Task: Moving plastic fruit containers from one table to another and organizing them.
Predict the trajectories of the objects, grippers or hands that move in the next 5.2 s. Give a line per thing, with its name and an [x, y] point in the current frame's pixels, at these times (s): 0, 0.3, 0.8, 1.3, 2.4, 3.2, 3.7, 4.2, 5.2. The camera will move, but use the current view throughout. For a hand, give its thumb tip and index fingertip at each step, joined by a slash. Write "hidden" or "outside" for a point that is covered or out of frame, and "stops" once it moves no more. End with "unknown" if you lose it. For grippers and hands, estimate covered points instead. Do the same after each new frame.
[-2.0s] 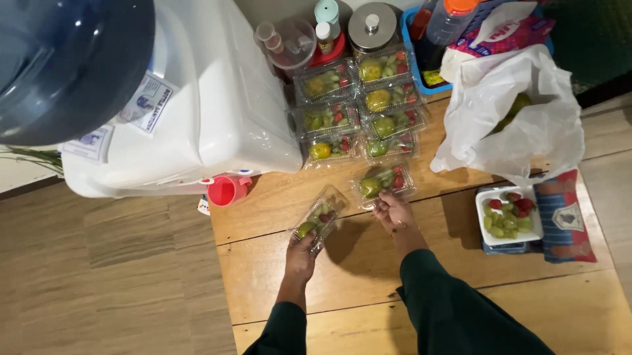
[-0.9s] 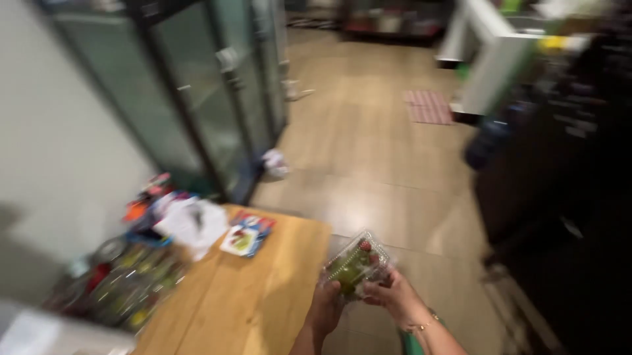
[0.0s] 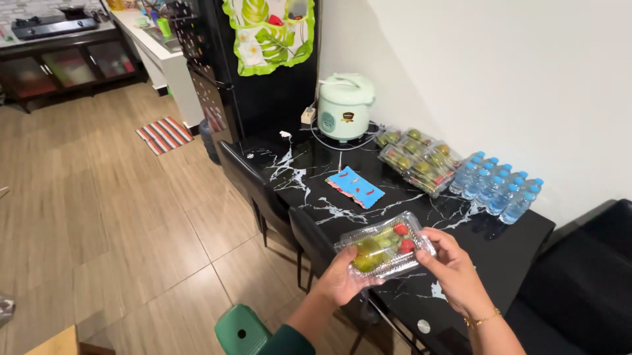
clear plastic fruit container with yellow-green citrus: [383, 247] [314, 258] outside outside outside outside outside outside outside
clear plastic fruit container with green citrus: [386, 264] [320, 275] outside outside hidden outside stops
left hand: [355, 245]/[372, 243] [284, 262]/[302, 247] outside outside outside outside outside outside outside
right hand: [419, 253]/[418, 235] [345, 255]/[343, 238] outside outside outside outside outside outside outside

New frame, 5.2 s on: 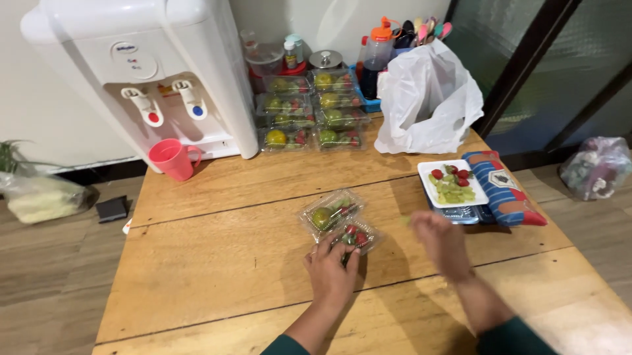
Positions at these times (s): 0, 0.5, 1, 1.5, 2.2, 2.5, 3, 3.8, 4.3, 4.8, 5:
clear plastic fruit container with yellow-green citrus: [352, 240] [359, 251] [358, 267] [355, 270] [356, 272] [355, 274] [361, 266] [351, 253] stops
green grape: [406, 220] [397, 243] [395, 245] [387, 245] [392, 249] hidden hidden hidden hidden hidden hidden
left hand: [357, 254]/[353, 251] [376, 261]/[349, 236] [374, 259]/[362, 230] [368, 252]/[365, 230] [360, 249]/[360, 232] [361, 249]/[360, 232] [374, 274]/[362, 235] [363, 264]/[354, 240] [356, 257]/[347, 250] [350, 253]/[343, 248] [349, 251]/[342, 246]
right hand: [418, 222]/[413, 222] [412, 244]/[404, 240] [406, 247]/[399, 241] [396, 246]/[393, 241] [400, 250]/[397, 245] [384, 258]/[380, 259] [375, 256]/[374, 255] [365, 251]/[363, 255] [364, 253]/[361, 253] stops

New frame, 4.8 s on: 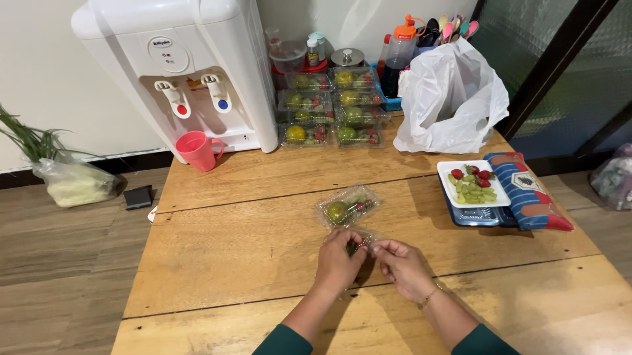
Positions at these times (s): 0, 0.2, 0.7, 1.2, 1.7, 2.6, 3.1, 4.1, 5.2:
clear plastic fruit container with yellow-green citrus: [359, 248] [359, 248] [359, 250] [358, 248] [356, 256] [350, 263] [351, 264] [346, 260] [370, 262]
left hand: [363, 249]/[356, 244] [362, 247]/[355, 242] [370, 260]/[362, 245] [369, 253]/[362, 249] [370, 244]/[360, 244] [368, 247]/[361, 248] [369, 248]/[360, 247] [367, 300]/[341, 245] [342, 220]/[304, 204]
right hand: [378, 249]/[374, 250] [373, 251]/[371, 250] [377, 249]/[376, 251] [376, 249]/[372, 250] [378, 251]/[374, 251] [376, 246]/[374, 241] [373, 255]/[370, 242] [370, 249]/[377, 232] [392, 250]/[381, 241]

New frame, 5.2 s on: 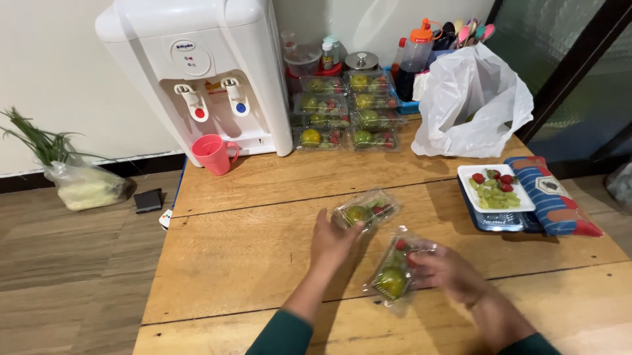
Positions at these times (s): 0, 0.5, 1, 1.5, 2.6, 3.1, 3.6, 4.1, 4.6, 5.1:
clear plastic fruit container with yellow-green citrus: [399, 268] [446, 261] [472, 273] [495, 270] stops
clear plastic fruit container with green citrus: [365, 212] [359, 244] [356, 254] [364, 238] [372, 234] [366, 235] [371, 230] [365, 258] [368, 265] [374, 273]
green grape: hidden hidden hidden hidden hidden hidden [393, 238] [405, 225] [401, 221] [381, 222]
left hand: [361, 225]/[321, 208] [346, 274]/[344, 226] [342, 279]/[340, 232] [365, 268]/[340, 209] [379, 252]/[369, 225] [381, 250]/[377, 233] [373, 236]/[368, 233] [368, 238]/[357, 221] [354, 228]/[354, 229] [369, 234]/[370, 232]
right hand: [412, 255]/[400, 246] [466, 253]/[456, 246] [493, 256]/[494, 248] [512, 211]/[514, 205] [470, 192]/[474, 187] [465, 187]/[469, 182] [395, 239]/[395, 235] [408, 226]/[407, 222] [402, 223]/[402, 219] [384, 225]/[381, 219]

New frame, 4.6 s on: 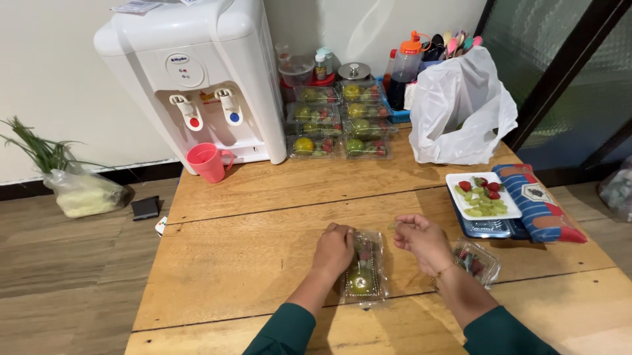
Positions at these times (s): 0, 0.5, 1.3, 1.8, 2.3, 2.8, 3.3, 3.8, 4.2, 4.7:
clear plastic fruit container with green citrus: [363, 267] [369, 276] [372, 295] [372, 300] [373, 296] [375, 297] [376, 294] [376, 300] stops
green grape: [397, 224] [377, 226] [384, 234] [377, 240] hidden hidden hidden hidden hidden hidden
left hand: [350, 232]/[351, 232] [365, 237]/[366, 235] [364, 249]/[368, 245] [363, 256]/[363, 253] [365, 253]/[365, 252] [363, 252]/[366, 250] [367, 251]/[368, 248] [367, 256]/[367, 254] stops
right hand: [398, 226]/[397, 222] [380, 228]/[377, 222] [387, 235]/[384, 231] [380, 239]/[377, 236] [377, 245]/[375, 243] [378, 245]/[376, 243] [377, 246]/[377, 244] [377, 250]/[374, 252] [378, 249]/[375, 253] [375, 263]/[367, 254]

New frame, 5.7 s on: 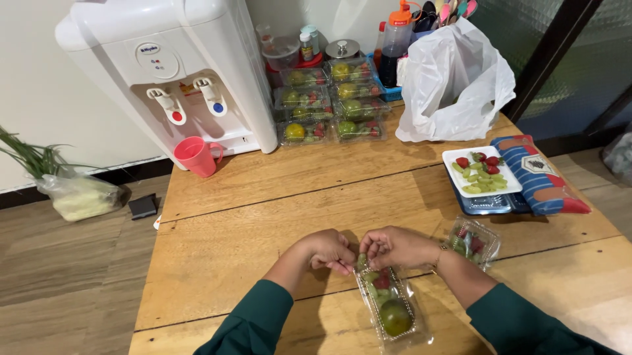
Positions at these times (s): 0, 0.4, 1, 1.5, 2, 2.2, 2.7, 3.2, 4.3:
clear plastic fruit container with yellow-green citrus: [470, 245] [470, 245] [470, 245] [470, 245] [456, 254] [446, 258] [419, 229] [629, 115] hidden
clear plastic fruit container with green citrus: [391, 303] [391, 303] [386, 292] [376, 265] [352, 244] [352, 239] [373, 218] [570, 135] hidden
left hand: [356, 262]/[354, 261] [357, 262]/[355, 258] [358, 234]/[362, 246] [377, 295]/[350, 237] [347, 268]/[336, 246] [349, 258]/[341, 240] [363, 218]/[366, 213] [530, 117]/[540, 141] unknown
right hand: [371, 268]/[362, 256] [370, 273]/[365, 264] [370, 255]/[372, 254] [395, 232]/[391, 224] [458, 241]/[486, 228] [441, 242]/[458, 231] [420, 211]/[414, 201] outside unknown

